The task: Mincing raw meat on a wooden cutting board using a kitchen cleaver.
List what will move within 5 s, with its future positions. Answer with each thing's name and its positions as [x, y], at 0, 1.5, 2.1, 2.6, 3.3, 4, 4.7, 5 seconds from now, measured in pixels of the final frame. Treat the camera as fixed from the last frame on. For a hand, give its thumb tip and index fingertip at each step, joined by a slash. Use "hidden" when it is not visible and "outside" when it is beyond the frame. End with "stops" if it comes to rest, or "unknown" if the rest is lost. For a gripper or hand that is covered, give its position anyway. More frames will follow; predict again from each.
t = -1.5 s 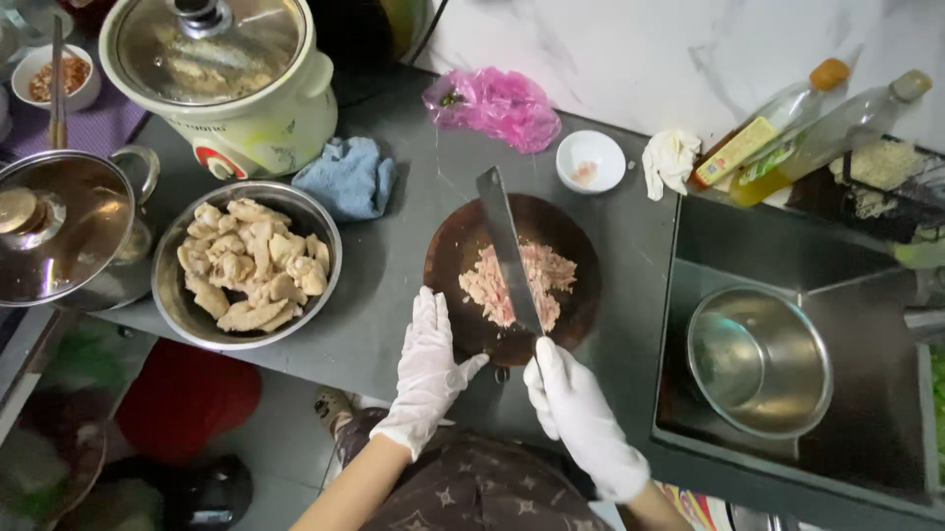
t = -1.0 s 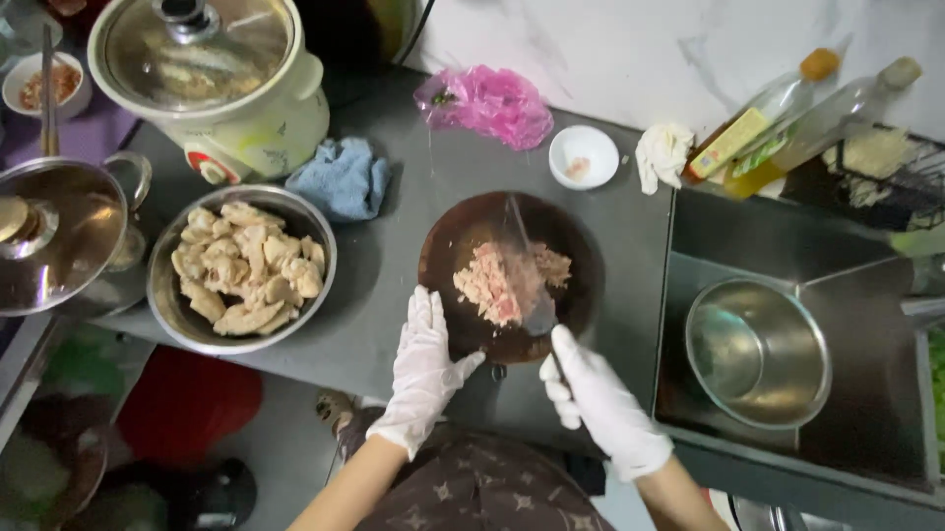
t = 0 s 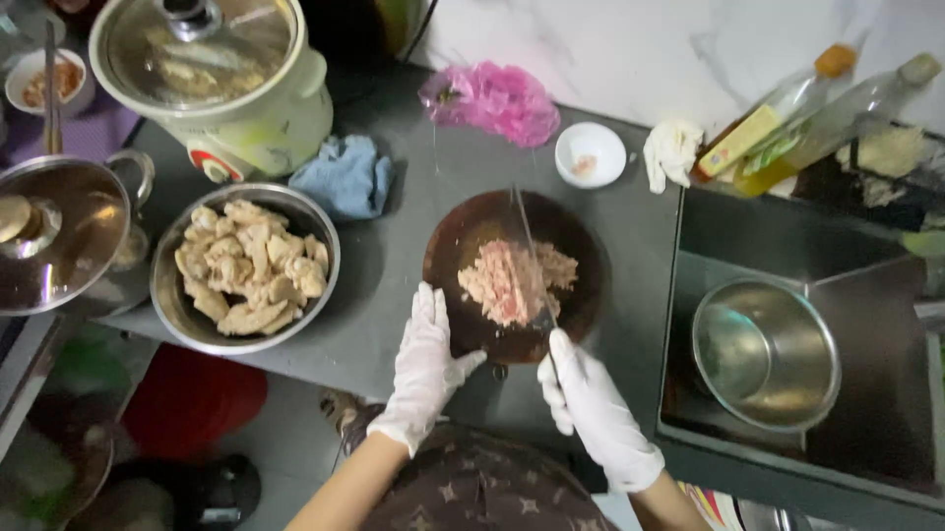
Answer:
steel kitchen cleaver: [530, 265] [527, 272] [483, 280] [554, 264] [521, 267] [529, 261] [538, 259] [552, 253]
left hand: [475, 358]/[435, 293] [471, 355]/[434, 290] [454, 355]/[427, 304] [467, 357]/[436, 303] [467, 359]/[431, 302] [464, 361]/[432, 302] [464, 356]/[433, 300] [462, 354]/[430, 297]
right hand: [559, 335]/[546, 381] [555, 334]/[542, 377] [508, 350]/[513, 372] [586, 334]/[563, 373] [555, 336]/[542, 382] [565, 339]/[545, 386] [566, 346]/[549, 390] [577, 345]/[554, 381]

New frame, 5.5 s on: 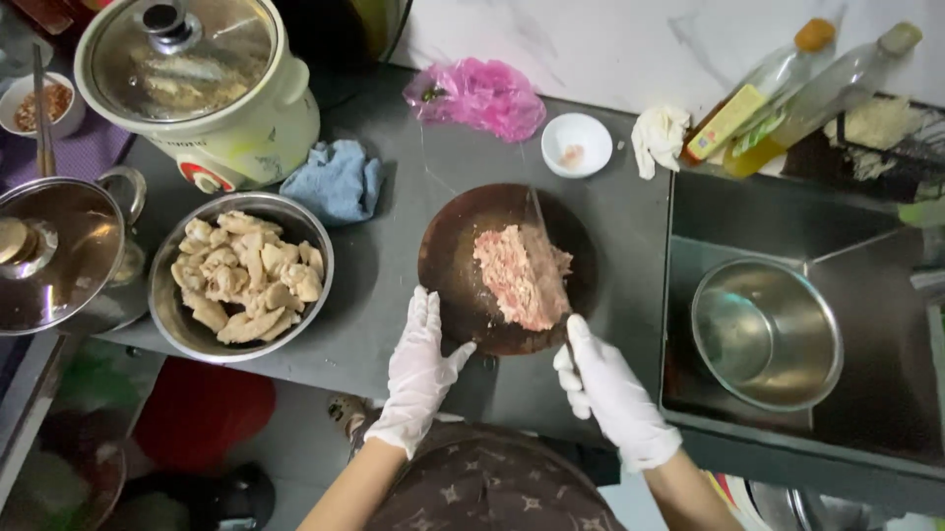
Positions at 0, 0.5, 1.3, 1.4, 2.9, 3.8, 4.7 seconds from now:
steel kitchen cleaver: [543, 261] [545, 251] [541, 248] [541, 245] [518, 258] [508, 267] [512, 252]
left hand: [466, 350]/[434, 295] [467, 345]/[433, 294] [466, 349]/[436, 296] [468, 350]/[437, 297] [466, 348]/[433, 295] [468, 343]/[437, 292] [484, 370]/[427, 311]
right hand: [579, 321]/[562, 370] [569, 328]/[555, 368] [576, 318]/[559, 363] [575, 324]/[556, 366] [554, 331]/[538, 379] [548, 326]/[536, 377] [563, 364]/[541, 389]

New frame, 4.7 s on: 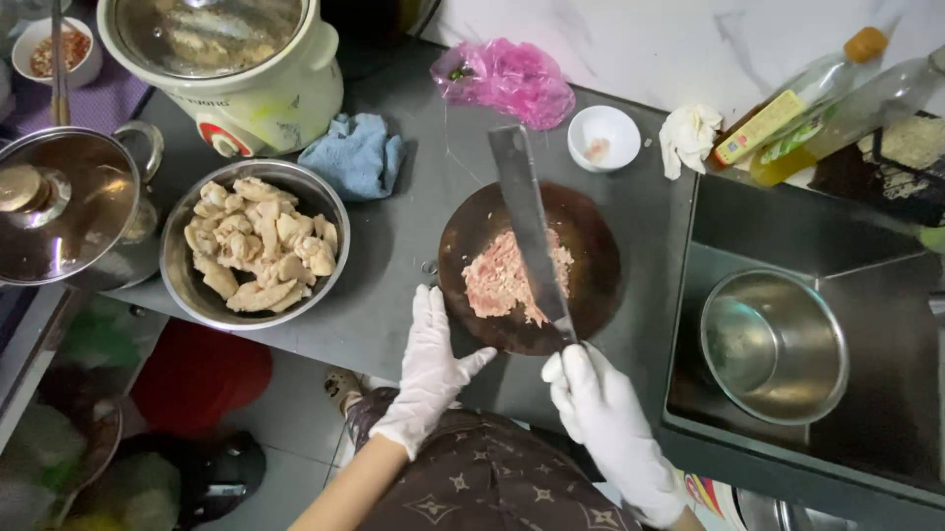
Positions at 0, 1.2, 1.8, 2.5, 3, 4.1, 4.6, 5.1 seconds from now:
steel kitchen cleaver: [530, 236] [553, 258] [566, 266] [547, 257] [545, 249] [549, 257] [485, 288] [568, 261]
pile of minced raw meat: [514, 276] [514, 276] [514, 276] [514, 276] [514, 276] [514, 276] [514, 276] [533, 269]
left hand: [486, 354]/[434, 290] [482, 345]/[436, 286] [478, 344]/[434, 287] [477, 343]/[437, 284] [479, 342]/[439, 279] [478, 339]/[440, 277] [463, 344]/[424, 284] [473, 336]/[435, 278]
right hand: [573, 354]/[548, 377] [586, 322]/[574, 368] [593, 336]/[581, 378] [580, 327]/[569, 376] [569, 326]/[556, 367] [578, 330]/[566, 372] [516, 359]/[519, 373] [594, 326]/[564, 365]

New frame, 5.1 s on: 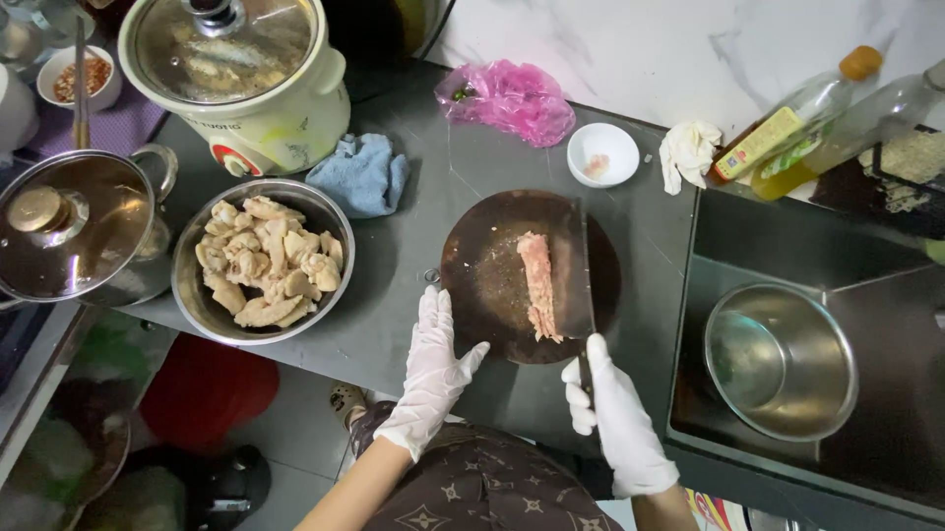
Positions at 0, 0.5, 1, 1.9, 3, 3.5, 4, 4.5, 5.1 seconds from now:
steel kitchen cleaver: [574, 276] [618, 215] [554, 274] [549, 260] [554, 283] [580, 283] [573, 281] [539, 263] [544, 239]
left hand: [481, 349]/[444, 293] [489, 352]/[449, 294] [490, 349]/[452, 292] [488, 346]/[472, 288] [421, 226]/[420, 224] [483, 198]/[488, 192] [520, 227]/[530, 214] [484, 341]/[463, 270] [482, 337]/[460, 270]
right hand: [601, 340]/[572, 380] [642, 337]/[596, 367] [574, 340]/[563, 384] [577, 348]/[557, 390] [583, 354]/[570, 402] [603, 370]/[575, 409] [597, 356]/[569, 396] [564, 333]/[553, 378] [573, 325]/[549, 368]

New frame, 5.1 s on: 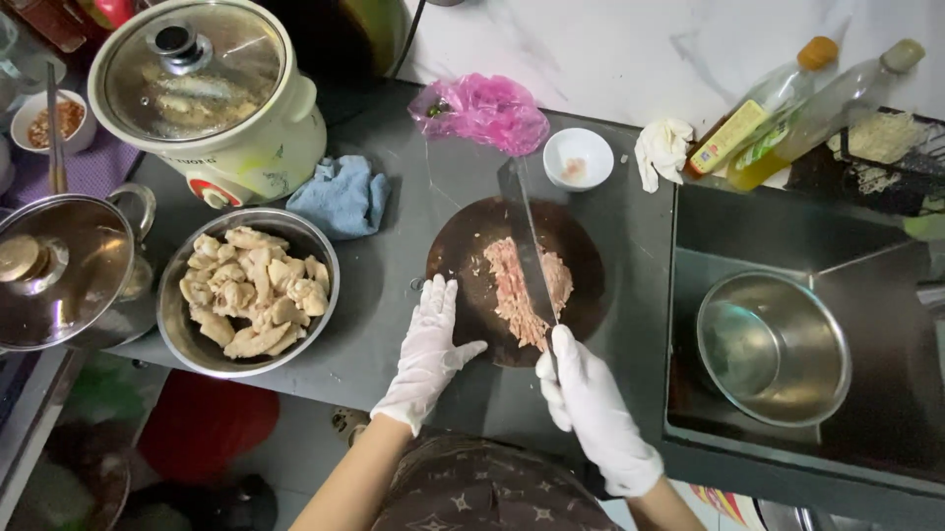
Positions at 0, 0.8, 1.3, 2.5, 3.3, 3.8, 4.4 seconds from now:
steel kitchen cleaver: [529, 248] [545, 266] [573, 237] [597, 242] [581, 328] [543, 344] [552, 256]
pile of minced raw meat: [524, 291] [524, 291] [524, 291] [524, 291] [524, 291] [524, 291] [528, 258]
left hand: [477, 348]/[451, 283] [474, 340]/[451, 276] [477, 344]/[449, 277] [468, 341]/[453, 278] [459, 330]/[431, 283] [424, 339]/[401, 299] [473, 353]/[460, 310]
right hand: [564, 330]/[544, 374] [577, 327]/[564, 379] [601, 313]/[573, 359] [627, 323]/[599, 364] [635, 406]/[634, 429] [623, 399]/[642, 397] [621, 299]/[613, 345]

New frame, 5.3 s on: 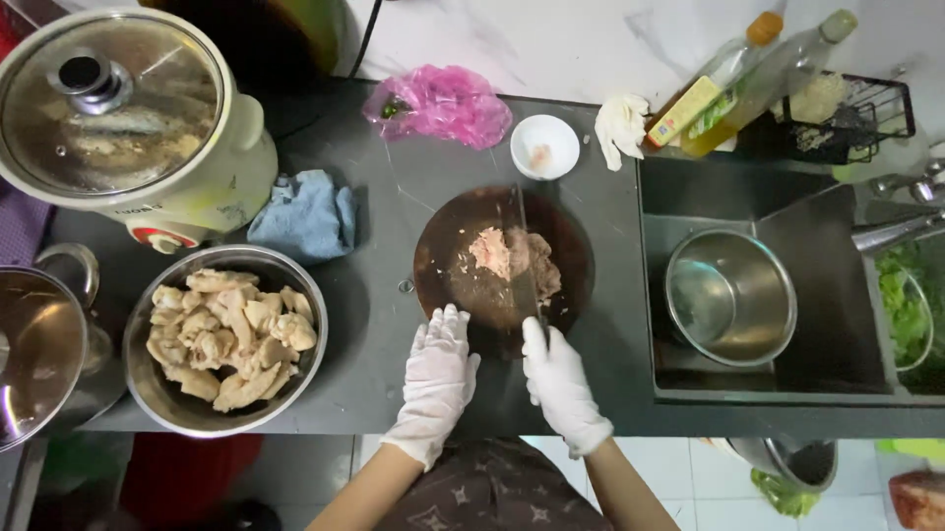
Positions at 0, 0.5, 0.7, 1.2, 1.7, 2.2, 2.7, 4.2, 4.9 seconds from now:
steel kitchen cleaver: [526, 258] [517, 233] [505, 250] [543, 260] [552, 252] [529, 264] [532, 247] [497, 260] [511, 255]
left hand: [473, 360]/[460, 314] [475, 366]/[463, 316] [475, 364]/[461, 317] [473, 361]/[459, 316] [450, 351]/[451, 316] [448, 350]/[448, 314] [449, 355]/[451, 319] [450, 350]/[454, 312] [435, 419]/[445, 426]
right hand: [533, 325]/[526, 352] [531, 323]/[513, 347] [524, 320]/[510, 348] [561, 336]/[549, 365] [581, 325]/[571, 366] [555, 331]/[548, 363] [564, 324]/[552, 366] [536, 324]/[539, 369] [553, 330]/[542, 376]

